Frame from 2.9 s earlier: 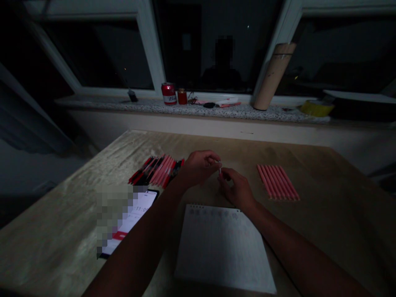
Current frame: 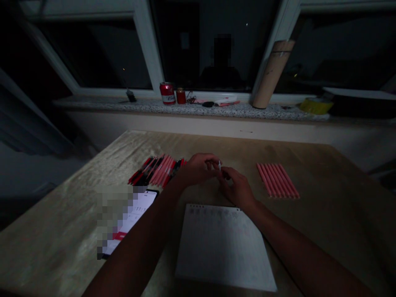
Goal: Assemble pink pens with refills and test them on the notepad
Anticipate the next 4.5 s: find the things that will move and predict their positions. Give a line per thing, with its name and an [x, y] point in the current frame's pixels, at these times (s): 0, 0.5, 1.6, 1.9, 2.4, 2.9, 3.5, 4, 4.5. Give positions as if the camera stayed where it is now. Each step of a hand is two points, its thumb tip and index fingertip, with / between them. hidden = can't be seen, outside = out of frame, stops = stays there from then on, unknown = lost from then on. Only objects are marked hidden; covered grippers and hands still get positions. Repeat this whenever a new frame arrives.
white pen refill: [220, 166] [217, 158] hidden hidden [216, 176] stops
left hand: [217, 171]/[219, 167] [217, 158]/[214, 158] [215, 175]/[215, 177] [215, 174]/[216, 175] [207, 170]/[208, 168] [207, 175]/[212, 170] [204, 169]/[206, 167] [205, 171]/[207, 169] [208, 173]/[210, 172]
right hand: [222, 177]/[218, 172] [222, 177]/[218, 171] [222, 178]/[217, 172] [222, 177]/[218, 172] [222, 177]/[220, 170] [222, 177]/[220, 170] [222, 178]/[219, 174] [225, 181]/[220, 178] [226, 181]/[222, 180]

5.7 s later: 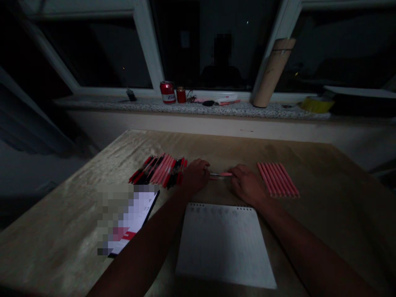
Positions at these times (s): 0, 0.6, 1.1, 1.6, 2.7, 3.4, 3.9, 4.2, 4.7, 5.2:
pink pen barrel: [226, 174] [216, 181] [217, 182] [221, 183] [221, 183] [219, 182] [222, 182] [222, 172] [220, 169] [219, 167]
left hand: [207, 170]/[209, 168] [206, 170]/[208, 169] [206, 170]/[208, 169] [203, 160]/[201, 154] [207, 172]/[208, 168] [211, 179]/[213, 176] [210, 177]/[211, 175] [208, 174]/[209, 171] [207, 165]/[208, 163] [210, 169]/[212, 168]
right hand: [233, 177]/[227, 175] [225, 186]/[217, 181] [226, 184]/[219, 179] unknown

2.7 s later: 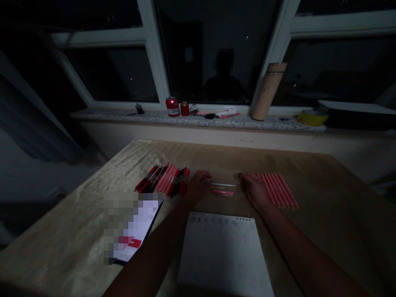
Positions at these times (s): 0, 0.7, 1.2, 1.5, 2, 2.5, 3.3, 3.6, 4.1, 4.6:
pink pen barrel: [222, 193] [221, 191] [223, 191] [223, 182] [221, 178] [221, 177] stops
left hand: [209, 181]/[210, 178] [212, 188]/[214, 186] [211, 186]/[212, 184] [209, 183]/[211, 180] [209, 174]/[210, 172] [212, 179]/[213, 178] [213, 188]/[213, 186] [213, 186]/[214, 186] [215, 184]/[217, 184] [220, 187]/[222, 184]
right hand: [243, 174]/[241, 176] [229, 192]/[228, 189] [230, 194]/[230, 193] [232, 185]/[232, 186] [231, 179]/[231, 182] [230, 179]/[227, 179] [225, 189]/[221, 187] [224, 188]/[220, 185] stops

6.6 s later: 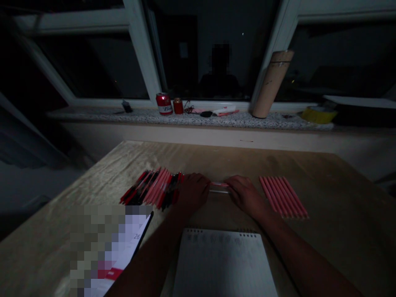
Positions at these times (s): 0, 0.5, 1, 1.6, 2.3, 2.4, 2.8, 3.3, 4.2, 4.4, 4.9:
pink pen barrel: [219, 185] [219, 185] [219, 186] [218, 185] [221, 183] [223, 183] [223, 185] [213, 183] [209, 180] [210, 181] [214, 183]
white pen refill: [219, 191] [219, 192] [219, 192] [218, 192] [217, 192] [217, 192] [217, 192] [219, 192] [221, 186] [221, 182] [233, 173]
left hand: [209, 186]/[209, 185] [209, 186]/[210, 185] [209, 188]/[211, 186] [210, 186]/[211, 186] [208, 184]/[209, 183] [208, 184]/[210, 183] [217, 192]/[217, 188] [215, 187]/[212, 190] [213, 183]/[211, 190] [214, 184]/[212, 190] [216, 186]/[214, 190]
right hand: [230, 190]/[223, 185] [229, 190]/[223, 185] [228, 191]/[221, 186] [227, 192]/[221, 188] [229, 190]/[223, 184] [228, 190]/[223, 183] [225, 194]/[221, 183] [227, 194]/[224, 192] [230, 190]/[230, 191] [230, 189]/[226, 188] [238, 175]/[238, 173]

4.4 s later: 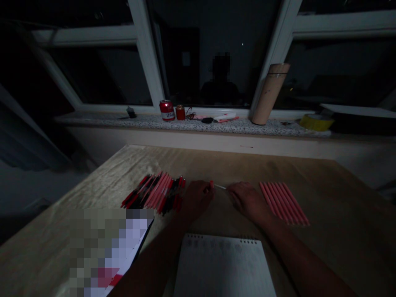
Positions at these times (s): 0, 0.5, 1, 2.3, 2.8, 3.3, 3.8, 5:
pink pen barrel: [211, 186] [215, 188] [220, 194] [213, 187] [213, 187] [217, 192] [221, 196] [218, 193]
white pen refill: [222, 187] [234, 178] [231, 181] [213, 175] [215, 176] [219, 180] [226, 184] [220, 182]
left hand: [214, 189]/[213, 195] [217, 191]/[215, 195] [222, 197]/[220, 198] [214, 191]/[213, 191] [214, 191]/[213, 192] [218, 195]/[218, 192] [222, 200]/[222, 198] [218, 196]/[218, 194]
right hand: [231, 194]/[227, 193] [239, 180]/[239, 178] [235, 176]/[232, 180] [215, 195]/[213, 192] [225, 192]/[223, 195] [233, 178]/[226, 178] [234, 172]/[232, 170] [224, 182]/[221, 180]

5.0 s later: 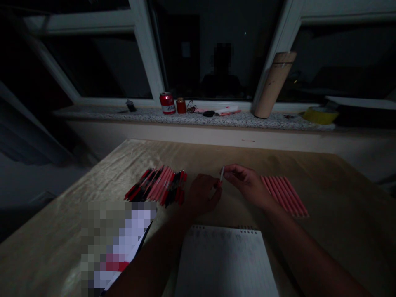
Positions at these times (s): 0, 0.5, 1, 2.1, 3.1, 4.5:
pink pen barrel: [219, 186] [210, 180] [209, 179] [222, 188] [223, 190] [222, 186]
white pen refill: [222, 175] [213, 167] [214, 167] [226, 176] [229, 179] hidden
pink pen front section: hidden hidden hidden [240, 159] [240, 161] [226, 176]
left hand: [219, 189]/[219, 187] [210, 184]/[211, 182] [210, 182]/[211, 182] [223, 191]/[222, 189] [224, 193]/[223, 191] [225, 193]/[222, 194]
right hand: [226, 175]/[222, 173] [215, 201]/[203, 193] [216, 197]/[212, 196] [241, 163]/[239, 160] [241, 164]/[239, 158] [224, 182]/[225, 180]

